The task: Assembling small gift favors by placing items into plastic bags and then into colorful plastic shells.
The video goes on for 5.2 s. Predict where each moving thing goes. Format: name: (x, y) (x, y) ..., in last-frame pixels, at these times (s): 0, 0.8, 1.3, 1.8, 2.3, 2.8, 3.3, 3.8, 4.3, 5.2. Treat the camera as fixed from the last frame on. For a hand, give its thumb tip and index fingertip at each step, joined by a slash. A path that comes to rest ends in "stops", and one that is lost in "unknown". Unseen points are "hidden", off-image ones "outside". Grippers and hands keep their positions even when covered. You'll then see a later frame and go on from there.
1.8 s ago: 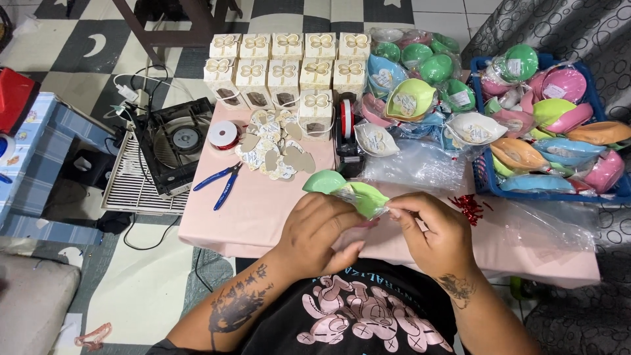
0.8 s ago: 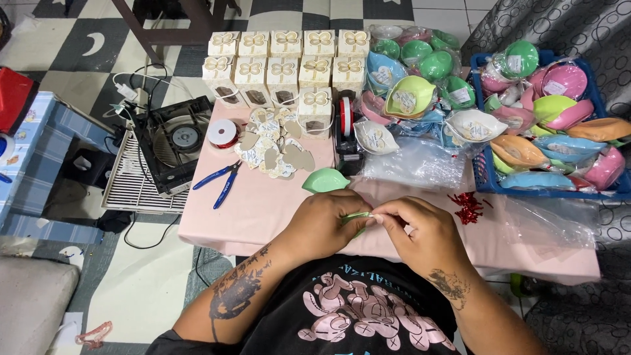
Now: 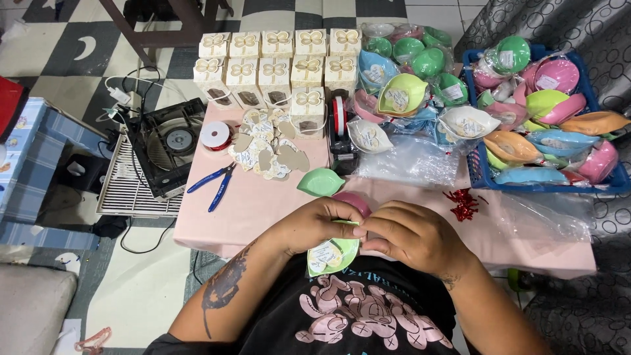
light green leaf dish in clear bag: (333, 252) (334, 251) (357, 212) (351, 213) (376, 215) (353, 205) (356, 214) (357, 214) (360, 213) (371, 229)
left hand: (365, 231)/(368, 231) (370, 238)/(372, 233) (367, 212)/(367, 214) (364, 210)/(362, 214) (390, 212)/(390, 215) (367, 203)/(369, 206) (371, 213)/(371, 213) (374, 212)/(373, 212) (376, 212)/(376, 211) (386, 210)/(387, 207)
right hand: (362, 241)/(358, 223) (372, 228)/(372, 236) (378, 201)/(381, 219) (372, 206)/(372, 209) (400, 207)/(398, 220) (463, 191)/(465, 189) (448, 192)/(450, 195) (458, 196)/(455, 196) (455, 198)/(455, 197) (443, 200)/(435, 196)

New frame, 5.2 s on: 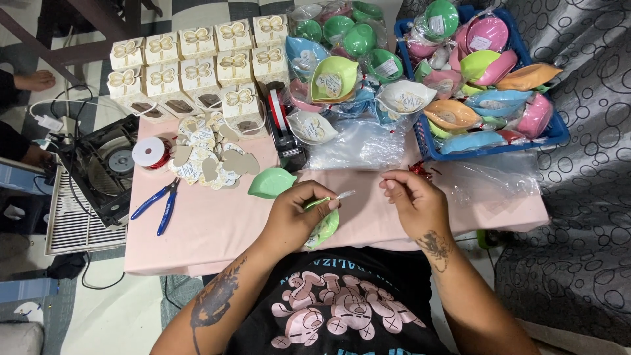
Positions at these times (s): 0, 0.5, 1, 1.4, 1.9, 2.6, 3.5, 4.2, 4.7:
light green leaf dish in clear bag: (322, 225) (326, 232) (323, 232) (323, 233) (317, 239) (319, 240) (322, 236) stops
red twist tie: (386, 187) (348, 199) (348, 190) (345, 201) (340, 206) stops
right hand: (392, 181)/(383, 178) (355, 200)/(351, 192) (353, 197)/(353, 191) (353, 199)/(347, 194) (350, 201)/(343, 200) (344, 212)/(340, 201) (347, 206)/(342, 202) stops

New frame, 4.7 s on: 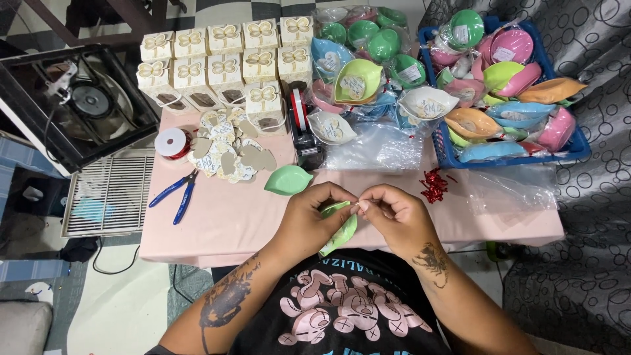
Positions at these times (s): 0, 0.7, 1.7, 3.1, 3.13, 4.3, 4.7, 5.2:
light green leaf dish in clear bag: (339, 231) (328, 240) (324, 256) (326, 265) (326, 265) (330, 255) stops
red twist tie: (355, 204) (356, 211) (359, 227) (365, 246) (365, 246) (366, 225) stops
left hand: (354, 207)/(356, 199) (359, 213)/(359, 204) (353, 226)/(359, 221) (361, 247)/(368, 237) (361, 245)/(368, 235) (361, 227)/(363, 215) stops
right hand: (365, 205)/(358, 201) (362, 208)/(356, 205) (368, 225)/(357, 230) (374, 235)/(366, 244) (374, 234)/(366, 243) (374, 214)/(365, 213) (372, 217)/(366, 219) (369, 218)/(365, 225)

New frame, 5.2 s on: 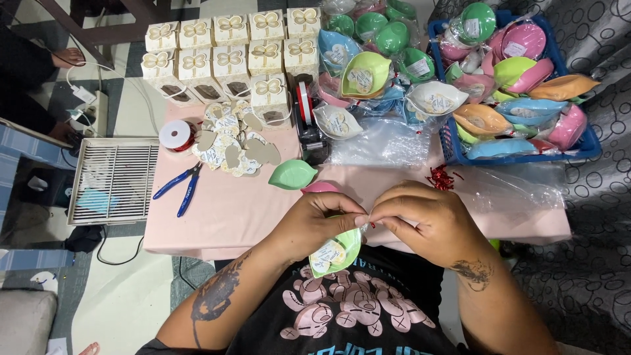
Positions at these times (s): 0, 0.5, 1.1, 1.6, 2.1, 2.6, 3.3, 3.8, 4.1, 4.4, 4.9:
light green leaf dish in clear bag: (335, 250) (335, 252) (335, 249) (330, 259) (328, 257) (328, 256) (328, 251) (333, 245) (332, 249) (329, 249) (346, 220)
red twist tie: (372, 224) (372, 228) (366, 220) (369, 232) (366, 228) (366, 226) (363, 220) (363, 219) (366, 223) (363, 219) (361, 216)
left hand: (366, 219)/(368, 215) (367, 225)/(368, 220) (365, 222)/(364, 215) (372, 232)/(372, 229) (361, 222)/(362, 224) (363, 222)/(365, 224) (359, 222)/(361, 216) (357, 223)/(361, 220) (358, 226)/(362, 224) (358, 222)/(360, 221) (360, 217)/(361, 217)

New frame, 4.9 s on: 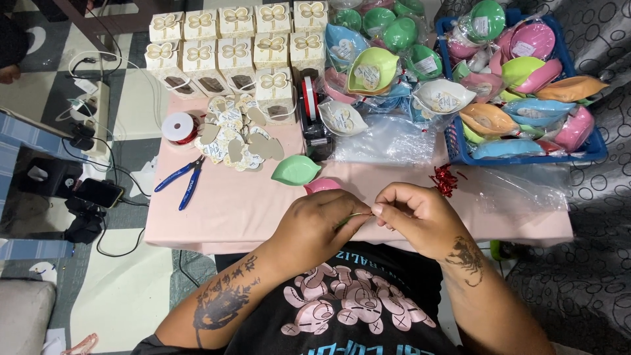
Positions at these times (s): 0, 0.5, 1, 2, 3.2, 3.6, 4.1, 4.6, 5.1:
light green leaf dish in clear bag: (351, 217) (332, 241) (338, 217) (336, 218) (364, 183) (404, 160) (565, 85) (521, 105) (521, 105)
left hand: (366, 214)/(368, 214) (361, 212)/(365, 207) (359, 215)/(363, 210) (342, 200)/(344, 190) (322, 187)/(316, 161) (274, 182)/(279, 175) (279, 179)/(284, 171) (274, 175)/(280, 169) (282, 178)/(291, 173)
right hand: (380, 209)/(375, 214) (373, 211)/(366, 208) (373, 206)/(367, 206) (378, 202)/(374, 196) (371, 181)/(371, 174) (416, 158)/(432, 138) (587, 81)/(608, 84) (565, 103)/(591, 98) (393, 183)/(393, 182)

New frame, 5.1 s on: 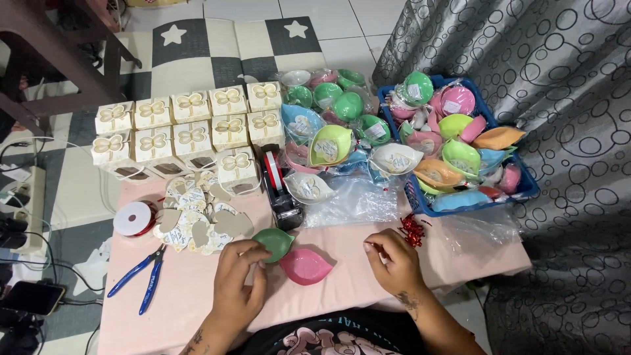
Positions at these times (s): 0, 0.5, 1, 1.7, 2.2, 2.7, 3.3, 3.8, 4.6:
pink leaf dish: (306, 266) (306, 266) (306, 266) (315, 247) (311, 242) (311, 243) (311, 243) (308, 261) (321, 196)
clear plastic bag: hidden hidden hidden hidden hidden (368, 202) (375, 210) (323, 234) (299, 221)
left hand: (258, 263)/(267, 256) (271, 216)/(284, 214) (258, 208)/(272, 206) (309, 260)/(303, 216) (295, 232)/(302, 227) (297, 231)/(304, 227) (294, 230)/(303, 227) (292, 236)/(298, 234) (289, 222)/(277, 204)
right hand: (368, 245)/(368, 244) (358, 239)/(359, 240) (337, 252)/(337, 243) (333, 238)/(331, 234) (365, 218)/(364, 213) (373, 214)/(390, 203) (403, 215)/(403, 209) (352, 236)/(332, 243) (335, 193)/(329, 182)

